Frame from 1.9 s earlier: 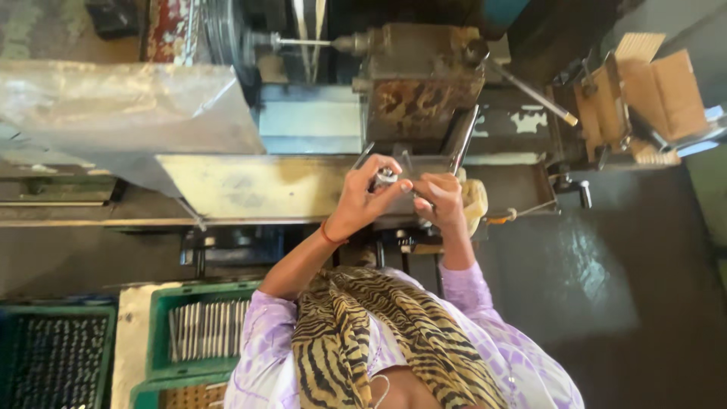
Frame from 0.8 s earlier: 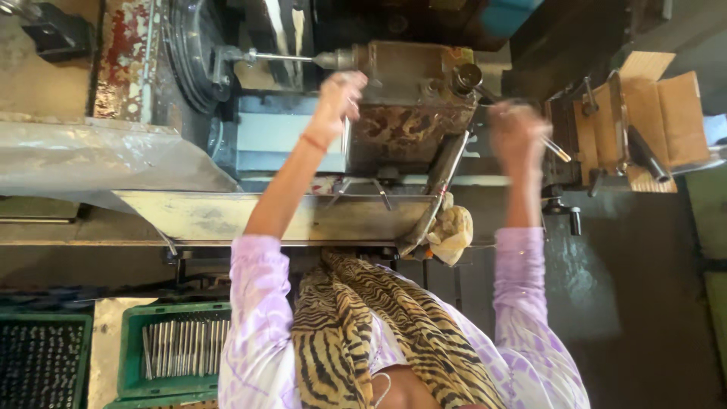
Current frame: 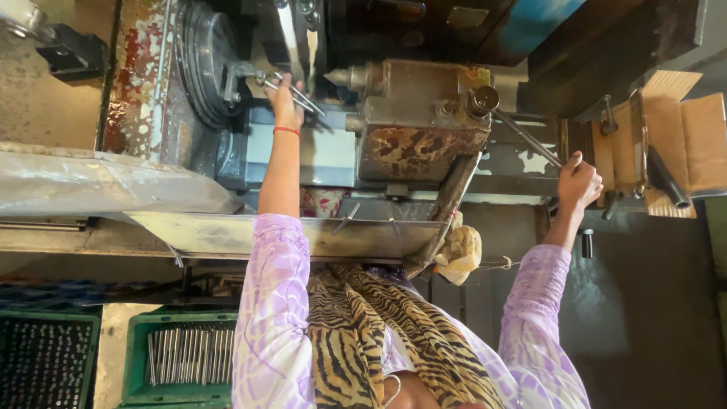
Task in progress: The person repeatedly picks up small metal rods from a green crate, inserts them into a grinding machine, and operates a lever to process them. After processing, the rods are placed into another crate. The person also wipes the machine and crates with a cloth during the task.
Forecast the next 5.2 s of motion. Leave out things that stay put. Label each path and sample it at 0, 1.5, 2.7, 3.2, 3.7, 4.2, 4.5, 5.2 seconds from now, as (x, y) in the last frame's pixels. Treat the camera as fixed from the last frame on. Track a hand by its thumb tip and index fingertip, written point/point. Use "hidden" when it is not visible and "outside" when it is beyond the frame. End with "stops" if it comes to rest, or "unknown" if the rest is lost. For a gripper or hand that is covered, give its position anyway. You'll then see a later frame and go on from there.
small steel rod: (298, 95) (278, 79) (232, 229) (163, 309) (189, 302) (194, 329) (195, 338) (196, 311)
small steel rod: (291, 98) (292, 68) (298, 50) hidden hidden hidden hidden hidden
steel ring clamp with screw: (274, 77) (247, 79) (224, 237) (160, 315) (193, 298) (197, 326) (199, 331) (218, 294)
steel ring clamp with screw: (262, 80) (262, 66) (268, 47) hidden hidden hidden hidden hidden
left hand: (285, 59)/(273, 62) (272, 51)/(252, 53) (245, 224)/(248, 231) (179, 292)/(182, 292) (214, 264)/(213, 276) (222, 279)/(225, 299) (220, 284)/(223, 305) (224, 285)/(198, 273)
right hand: (578, 143)/(572, 162) (565, 155)/(560, 172) (490, 225)/(510, 226) (458, 189)/(476, 201) (346, 232)/(340, 230) (243, 271)/(244, 278) (241, 271)/(234, 277) (269, 251)/(266, 245)

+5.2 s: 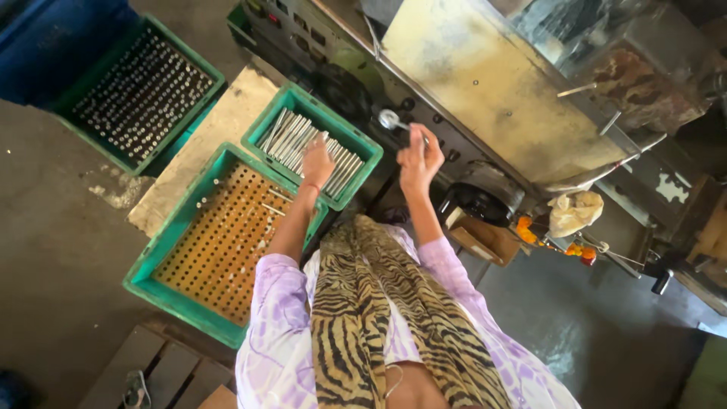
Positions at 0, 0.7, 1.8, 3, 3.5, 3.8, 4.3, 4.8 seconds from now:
small steel rod: (275, 210) (288, 208) (421, 188) (449, 175) (440, 201) (432, 197) (362, 210) (331, 190)
steel ring clamp with screw: (392, 120) (427, 182) (404, 187) (424, 166) (423, 172) (417, 168) (356, 175) (312, 160)
left hand: (337, 145)/(326, 120) (300, 204)/(290, 192) (405, 198)/(413, 179) (438, 175)/(433, 169) (438, 179)/(431, 176) (433, 176)/(425, 174) (361, 162)/(359, 169) (311, 146)/(309, 164)
right hand: (417, 130)/(413, 126) (441, 189)/(440, 185) (426, 177)/(420, 192) (440, 193)/(436, 195) (436, 210)/(430, 209) (437, 204)/(428, 210) (403, 206)/(406, 218) (407, 205)/(407, 215)

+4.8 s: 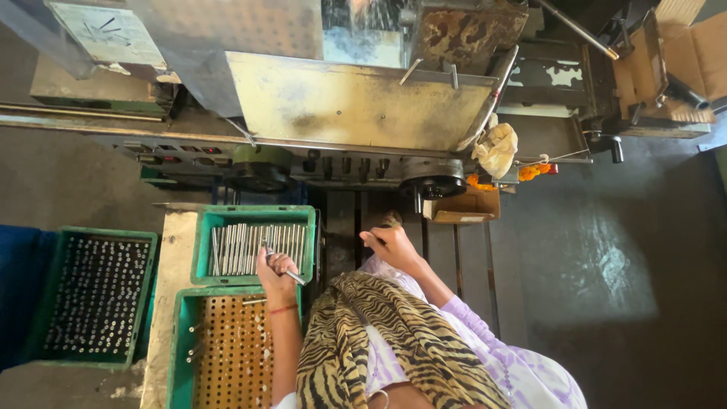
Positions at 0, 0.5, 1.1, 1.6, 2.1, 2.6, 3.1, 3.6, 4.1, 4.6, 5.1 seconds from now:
long steel tailstock lever: (577, 28) (577, 28) (577, 28) (577, 28) (556, 56) (555, 61) (558, 51) (560, 44) (559, 40) (565, 29) (561, 28)
small steel rod: hidden hidden outside outside outside outside outside (356, 2) (346, 3) outside (364, 6)
small steel rod: (286, 270) (302, 221) (360, 64) (349, 64) (353, 56) (351, 49) (349, 22) (352, 28) (342, 26) (343, 20) outside
steel ring clamp with screw: (267, 250) (281, 194) (345, 27) (332, 40) (331, 27) (330, 30) (326, 6) (328, 18) (317, 19) (316, 18) outside
steel ring clamp with screw: hidden hidden outside outside outside outside outside (328, 1) (316, 4) (316, 5) outside
left hand: (258, 240)/(266, 255) (272, 186)/(278, 203) (358, 12)/(350, 20) (341, 17)/(329, 25) (346, 5)/(336, 5) (340, 9)/(325, 9) outside (351, 8)/(329, 9) (337, 6)/(313, 10) (330, 3)/(309, 8) (346, 35)/(344, 47)
right hand: (363, 236)/(370, 242) (381, 205)/(385, 215) (364, 193)/(360, 203) (407, 146)/(404, 171) (587, 65)/(589, 84) (593, 79)/(588, 100) (600, 73)/(595, 93) (602, 72)/(597, 92) (601, 72)/(595, 92) (603, 75)/(597, 92) (508, 202)/(498, 207)

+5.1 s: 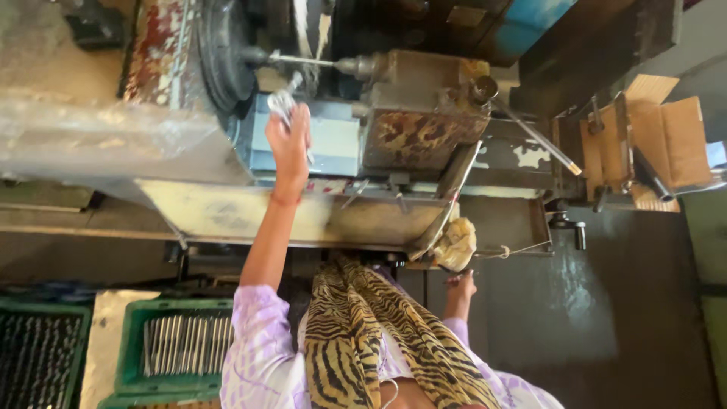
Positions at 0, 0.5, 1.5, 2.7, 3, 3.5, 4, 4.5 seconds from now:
small steel rod: (295, 127) (215, 256) (170, 358) hidden hidden hidden hidden hidden
small steel rod: (193, 401) (193, 401) (193, 401) (193, 401) (210, 387) (217, 342) (238, 349) (233, 357)
steel ring clamp with screw: (279, 103) (218, 252) (178, 346) (312, 285) (310, 290) (256, 310) (260, 314) (254, 315)
left hand: (298, 106)/(297, 117) (240, 233)/(225, 241) (208, 283)/(210, 307) (197, 347)/(210, 347) (213, 336)/(223, 342) (248, 285)/(249, 277) (285, 279)/(274, 268) (292, 278)/(286, 276)
right hand: (478, 256)/(467, 260) (459, 240)/(444, 243) (227, 276)/(221, 281) (351, 259)/(349, 252) (345, 268)/(344, 262) (302, 275)/(297, 267) (317, 268)/(309, 264) (317, 272)/(319, 272)

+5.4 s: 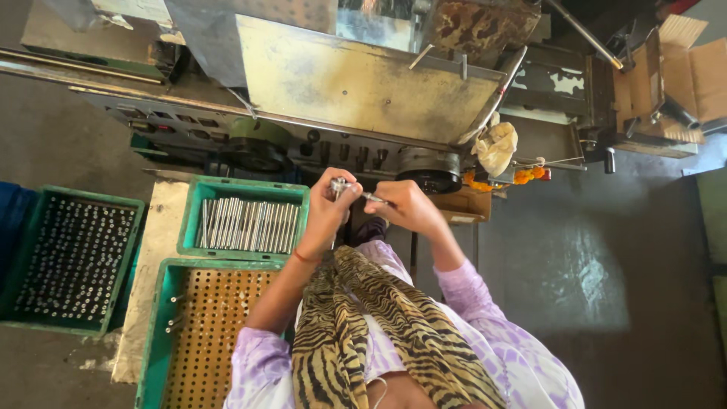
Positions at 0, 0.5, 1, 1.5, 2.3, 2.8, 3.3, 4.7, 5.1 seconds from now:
long steel tailstock lever: (586, 33) (586, 33) (586, 33) (586, 33) (586, 33) (586, 33) (569, 55) (563, 67) (561, 69)
small steel rod: (336, 204) (351, 215) (345, 223) (275, 261) (299, 205) (352, 100) (388, 9) (379, 14) (383, 7)
steel ring clamp with screw: (341, 186) (352, 191) (343, 195) (251, 242) (274, 185) (337, 87) (353, 7) (346, 13) (350, 7)
left hand: (360, 187)/(355, 184) (369, 190)/(362, 188) (358, 194)/(353, 193) (244, 233)/(251, 242) (267, 177)/(272, 195) (343, 85)/(340, 86) outside outside outside
right hand: (371, 208)/(373, 205) (393, 216)/(395, 213) (371, 215)/(378, 217) (371, 238)/(385, 244) (394, 184)/(402, 190) (533, 84)/(538, 101) (601, 66)/(600, 81) (606, 78)/(596, 101) (605, 79)/(597, 103)

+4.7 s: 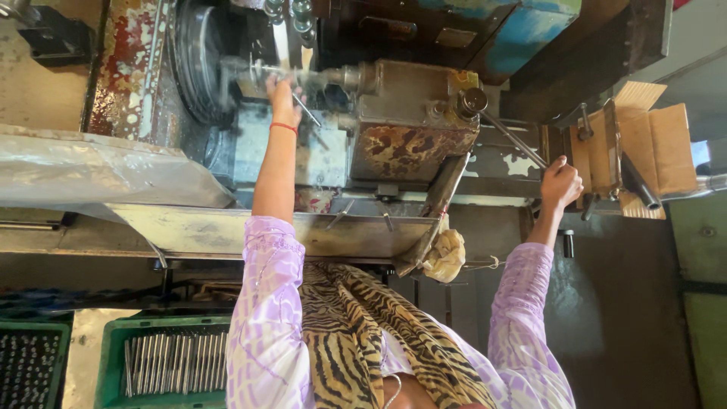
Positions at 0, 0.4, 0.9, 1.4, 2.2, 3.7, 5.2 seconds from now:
small steel rod: (284, 72) (292, 83) (298, 72) (285, 84) (278, 79) (207, 330) (199, 392)
small steel rod: (306, 110) (309, 106) (313, 69) (296, 79) (288, 72) hidden hidden
steel ring clamp with screw: (254, 70) (264, 74) (267, 53) (254, 76) (246, 78) (181, 313) (175, 390)
steel ring clamp with screw: (281, 82) (284, 78) (283, 50) (267, 70) (257, 70) hidden hidden
small flat metal gauge: (387, 222) (387, 222) (387, 222) (387, 222) (387, 222) (372, 211) (226, 378)
left hand: (290, 63)/(274, 56) (296, 59)/(282, 54) (306, 49)/(282, 38) (287, 62)/(262, 57) (279, 55)/(248, 51) (187, 256)/(206, 243) (195, 295)/(198, 286)
right hand: (564, 144)/(557, 164) (564, 145)/(557, 165) (568, 144)/(561, 162) (568, 143)/(563, 161) (557, 166)/(558, 170) (388, 152)/(398, 163) (263, 285)/(268, 285)

